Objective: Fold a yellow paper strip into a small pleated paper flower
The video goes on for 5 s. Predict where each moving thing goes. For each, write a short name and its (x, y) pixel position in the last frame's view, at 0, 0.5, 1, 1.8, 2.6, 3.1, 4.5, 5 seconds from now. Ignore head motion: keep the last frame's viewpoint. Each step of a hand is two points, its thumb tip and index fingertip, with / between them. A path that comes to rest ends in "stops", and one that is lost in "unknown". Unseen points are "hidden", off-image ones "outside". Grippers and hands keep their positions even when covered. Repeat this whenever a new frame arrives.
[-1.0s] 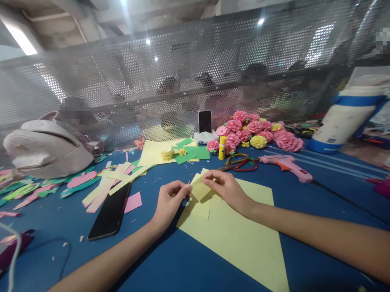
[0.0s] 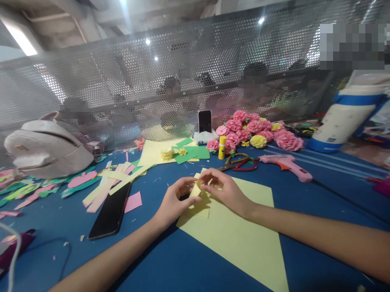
small folded yellow paper piece: (196, 190) (196, 190) (195, 190) (192, 199) (198, 197) (198, 194) (196, 190) (193, 187)
left hand: (201, 199)/(199, 182) (202, 198)/(199, 183) (201, 197)/(198, 180) (203, 202)/(196, 189) (196, 187)/(195, 189) (199, 193)/(196, 193) (194, 190)/(192, 193) (192, 187)/(190, 189)
right hand: (201, 185)/(200, 180) (201, 184)/(201, 180) (200, 186)/(200, 180) (197, 197)/(203, 195) (197, 188)/(204, 191) (198, 189)/(199, 185) (199, 186)/(202, 186) (197, 188)/(206, 191)

